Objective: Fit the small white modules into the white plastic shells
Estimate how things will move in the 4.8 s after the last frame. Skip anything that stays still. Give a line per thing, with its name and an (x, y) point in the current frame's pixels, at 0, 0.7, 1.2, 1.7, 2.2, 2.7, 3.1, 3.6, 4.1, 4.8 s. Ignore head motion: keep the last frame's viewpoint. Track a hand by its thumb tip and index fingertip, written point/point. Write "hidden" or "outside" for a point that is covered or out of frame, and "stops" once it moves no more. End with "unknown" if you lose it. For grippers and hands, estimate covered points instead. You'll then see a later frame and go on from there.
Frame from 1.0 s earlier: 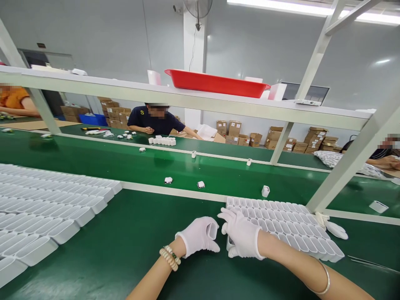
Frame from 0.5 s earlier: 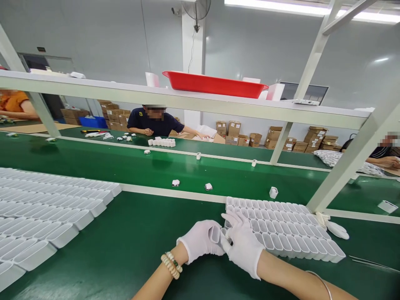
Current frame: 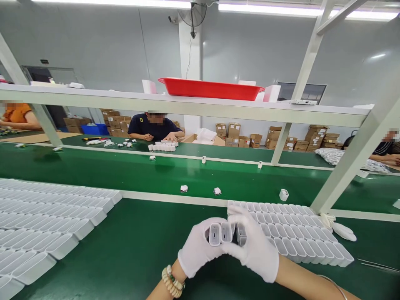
white plastic shell: (214, 234) (213, 238) (211, 233) (211, 235) (213, 241) (217, 244) (219, 246) (221, 258) (210, 236) (211, 231)
white plastic shell: (226, 232) (224, 234) (221, 229) (221, 230) (223, 235) (226, 238) (228, 242) (233, 251) (220, 231) (220, 227)
small white module: (217, 191) (217, 191) (217, 191) (236, 205) (233, 226) (230, 227) (230, 229) (236, 233) (224, 223) (218, 226)
small white module: (184, 188) (184, 188) (184, 188) (184, 188) (184, 188) (184, 188) (184, 188) (184, 188) (219, 191) (254, 193)
left hand: (231, 248)/(228, 227) (227, 245)/(227, 223) (224, 240)/(223, 220) (223, 236)/(220, 219) (224, 240)/(222, 223) (230, 237)/(233, 236) (233, 242)/(232, 246) (236, 259)/(235, 236) (222, 239)/(220, 221) (223, 236)/(221, 219)
right hand: (220, 243)/(224, 222) (226, 190)/(225, 189) (231, 191)/(230, 190) (238, 218)/(232, 202) (236, 243)/(226, 224) (235, 243)/(227, 240) (233, 251)/(224, 240) (225, 261)/(216, 223) (236, 198)/(233, 186) (247, 188)/(247, 188)

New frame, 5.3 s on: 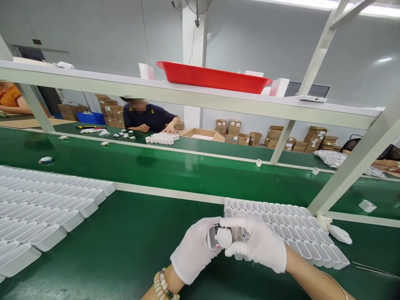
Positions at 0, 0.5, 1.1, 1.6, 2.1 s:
white plastic shell: (213, 238) (213, 240) (215, 242) (218, 248) (219, 253)
small white module: (224, 238) (221, 237) (219, 239) (219, 246) (221, 251)
left hand: (225, 238)/(226, 224) (227, 238)/(227, 239) (226, 241)/(227, 245) (233, 251)/(231, 250) (236, 257)/(237, 240)
right hand: (222, 249)/(218, 234) (226, 255)/(224, 250) (223, 256)/(221, 251) unknown

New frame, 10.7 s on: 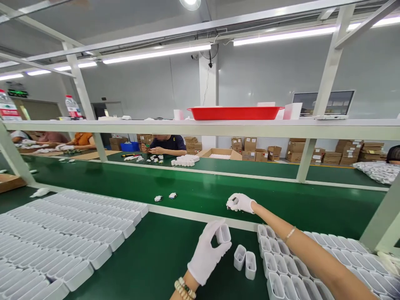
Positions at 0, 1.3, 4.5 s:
white plastic shell: (224, 234) (236, 258) (305, 220)
small white module: (232, 203) (248, 255) hidden
white plastic shell: (239, 257) hidden (227, 249)
white plastic shell: (250, 265) hidden (236, 247)
small white module: (173, 195) (173, 195) (237, 206)
left hand: (225, 242)/(224, 222) (237, 263)/(240, 245) (239, 261)/(236, 240)
right hand: (227, 206)/(227, 204) (254, 271)/(258, 268) (230, 200)/(233, 200)

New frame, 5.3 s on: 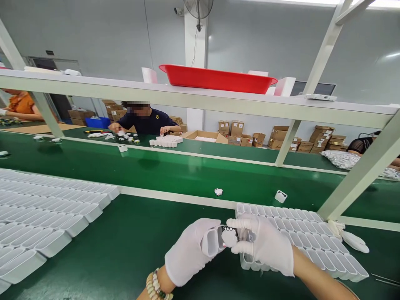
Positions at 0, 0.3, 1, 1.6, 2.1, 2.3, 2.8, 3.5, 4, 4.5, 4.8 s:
white plastic shell: (211, 242) (212, 242) (215, 250) (217, 256) (209, 234) (212, 236) (213, 244) (216, 246) (220, 250) (227, 273) (226, 270)
white plastic shell: (222, 238) (222, 237) (227, 246) (229, 252) (220, 231) (221, 232) (222, 240) hidden hidden (238, 264) (237, 261)
small white module: (229, 238) (229, 238) (228, 245) (230, 249) (219, 232) (221, 233) hidden hidden hidden (239, 263) (238, 259)
small white module: (218, 192) (218, 192) (218, 192) (218, 192) (252, 196) (248, 204) (226, 248) (225, 247) (225, 250) (235, 274) (235, 268)
left hand: (224, 241)/(224, 227) (219, 241)/(221, 225) (227, 249)/(228, 240) (229, 256)/(232, 239) (219, 237)/(219, 222) (220, 239)/(220, 223) (224, 240)/(227, 236) (222, 241)/(223, 245) (230, 245)/(226, 253) (245, 269)/(248, 267) (245, 272)/(248, 265)
right hand: (232, 249)/(223, 227) (230, 247)/(224, 237) (228, 272)/(219, 222) (221, 250)/(215, 219) (247, 191)/(251, 193) unknown

